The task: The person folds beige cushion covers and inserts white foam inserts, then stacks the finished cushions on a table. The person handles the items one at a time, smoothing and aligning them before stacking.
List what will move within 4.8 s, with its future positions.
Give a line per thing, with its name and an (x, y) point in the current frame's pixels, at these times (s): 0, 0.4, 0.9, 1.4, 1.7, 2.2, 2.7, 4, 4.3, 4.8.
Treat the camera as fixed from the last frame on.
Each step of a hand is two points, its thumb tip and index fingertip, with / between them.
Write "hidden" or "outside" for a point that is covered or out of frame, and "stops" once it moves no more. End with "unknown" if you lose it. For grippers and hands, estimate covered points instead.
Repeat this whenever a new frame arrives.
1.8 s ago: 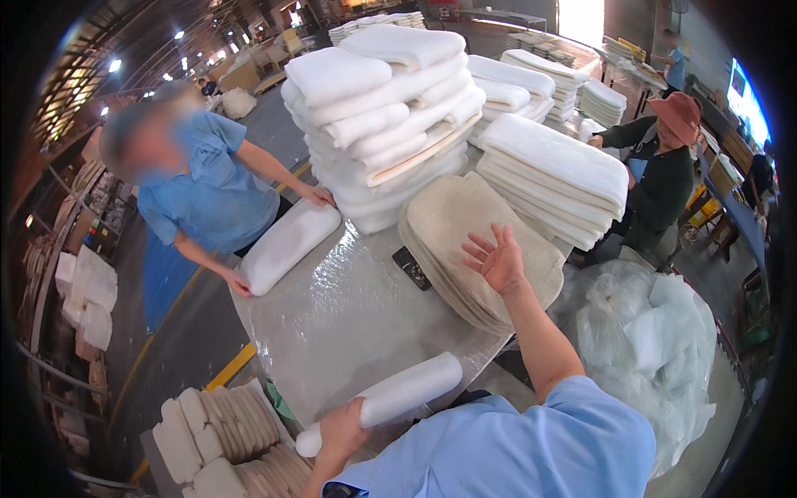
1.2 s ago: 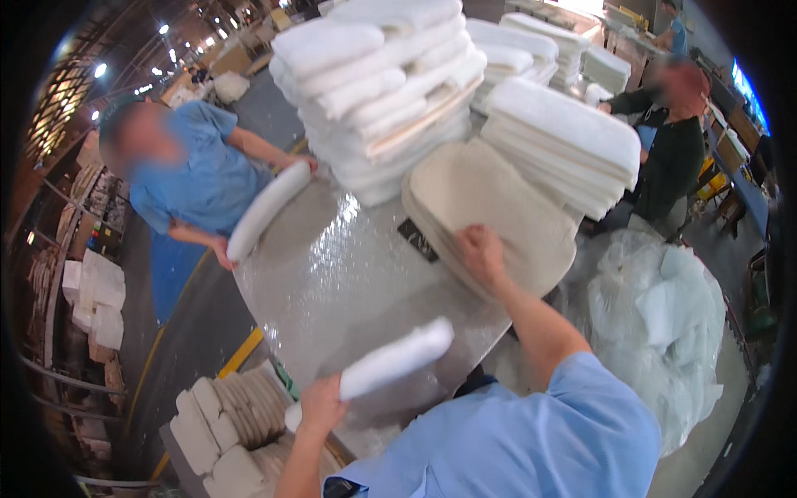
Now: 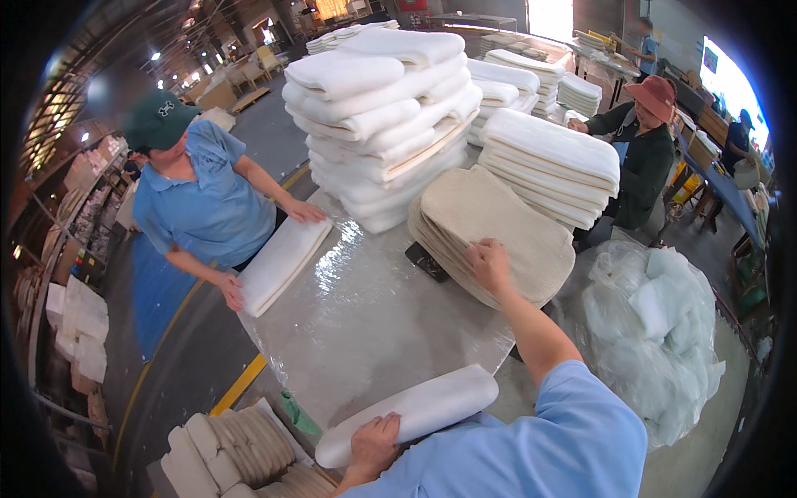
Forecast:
beige cushion cover: (498, 227) (508, 220) (420, 283) (403, 308) (386, 347) (384, 337) (392, 329) (370, 314) (310, 329) (301, 395)
left hand: (395, 433)/(395, 416) (406, 443)/(401, 422) (421, 370)/(384, 333) (337, 349)/(338, 338) (347, 354)/(353, 351) (350, 342)/(357, 339) (373, 360)/(363, 340) (316, 309)/(341, 295) (242, 335)/(252, 318) (308, 437)/(309, 432)
right hand: (471, 247)/(474, 243) (489, 224)/(489, 230) (439, 227)/(419, 228) (393, 256)/(387, 249) (414, 317)/(410, 311) (397, 373)/(386, 366) (380, 339)/(378, 339) (353, 341)/(355, 342) (443, 385)/(417, 353) (492, 409)/(482, 370)

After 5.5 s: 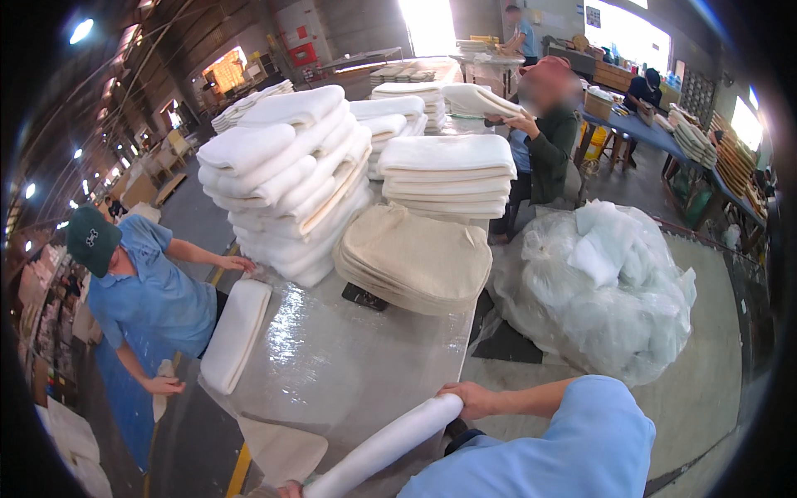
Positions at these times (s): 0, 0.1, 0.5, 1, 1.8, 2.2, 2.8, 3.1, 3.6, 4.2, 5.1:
white foam insert: (380, 448) (379, 455) (390, 474) (387, 481) stops
beige cushion cover: (281, 448) (283, 452) (291, 454) (278, 445) (345, 388) (339, 400) (336, 397) (345, 394) (363, 382) (373, 429) (435, 399)
left hand: (303, 486)/(301, 482) (308, 491)/(302, 485) outside/(303, 493) (262, 470)/(260, 460) (279, 415)/(292, 395) (268, 421)/(282, 408) (264, 414)/(283, 408) (267, 416)/(280, 407) (256, 444)/(290, 405) (295, 472)/(314, 441) outside/(362, 495)
right hand: (449, 414)/(431, 403) (449, 419)/(434, 408) (459, 448)/(446, 433) (487, 435)/(464, 402) (375, 403)/(367, 394) (368, 403)/(366, 397) (370, 399)/(373, 395) (372, 411)/(372, 402) (431, 361)/(427, 346) (403, 386)/(404, 371) (466, 351)/(460, 338)

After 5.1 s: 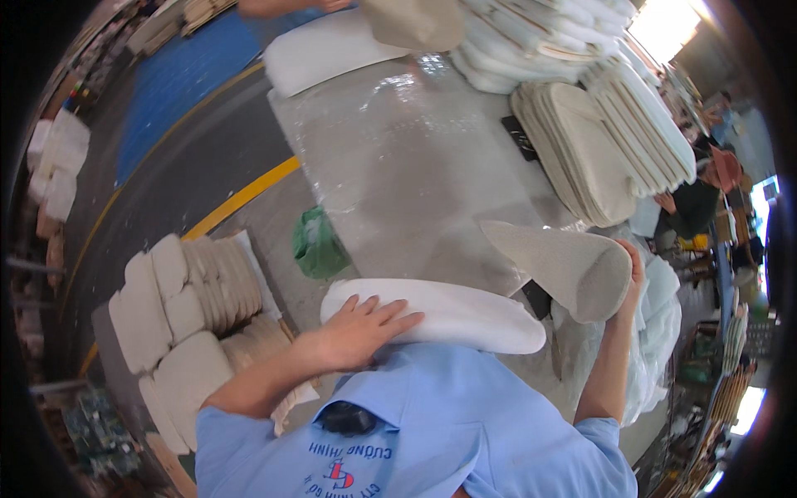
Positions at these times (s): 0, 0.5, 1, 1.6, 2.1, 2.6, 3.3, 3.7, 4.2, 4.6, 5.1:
white foam insert: (433, 311) (440, 290) (440, 308) (438, 306) (448, 309) stops
beige cushion cover: (567, 265) (560, 205) (479, 222) (473, 224) (476, 207) (585, 212) (649, 271) (646, 262) (656, 254) (716, 290) (505, 344)
left hand: (379, 342)/(415, 311) (390, 302)/(410, 275) (389, 320)/(413, 294) (388, 316)/(414, 293) (390, 302)/(399, 264) (459, 169)/(460, 146) (535, 187)/(530, 178) (546, 184)/(517, 185) (549, 198)/(548, 200) (592, 222)/(608, 239) (417, 267)/(435, 260)
right hand: (615, 251)/(615, 238) (607, 182)/(605, 167) (567, 232)/(561, 220) (492, 196)/(498, 183) (474, 181)/(470, 172) (589, 229)/(587, 214) (630, 261)/(626, 252) (633, 263)/(626, 255) (639, 258)/(631, 250) (688, 278)/(680, 273) (427, 208)/(418, 211)

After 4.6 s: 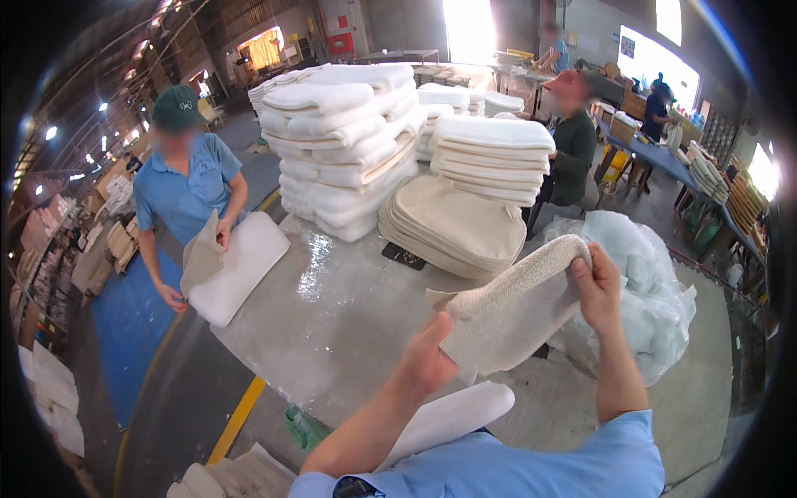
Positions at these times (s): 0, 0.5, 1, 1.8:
beige cushion cover: (511, 309) (377, 450) (321, 485) (290, 491)
left hand: (442, 312)/(477, 303) (354, 419)/(364, 408) (352, 444)/(361, 439) (331, 451)/(340, 439)
right hand: (567, 260)/(563, 260) (325, 385)/(326, 387) (355, 441)/(354, 429) (341, 445)/(346, 441)

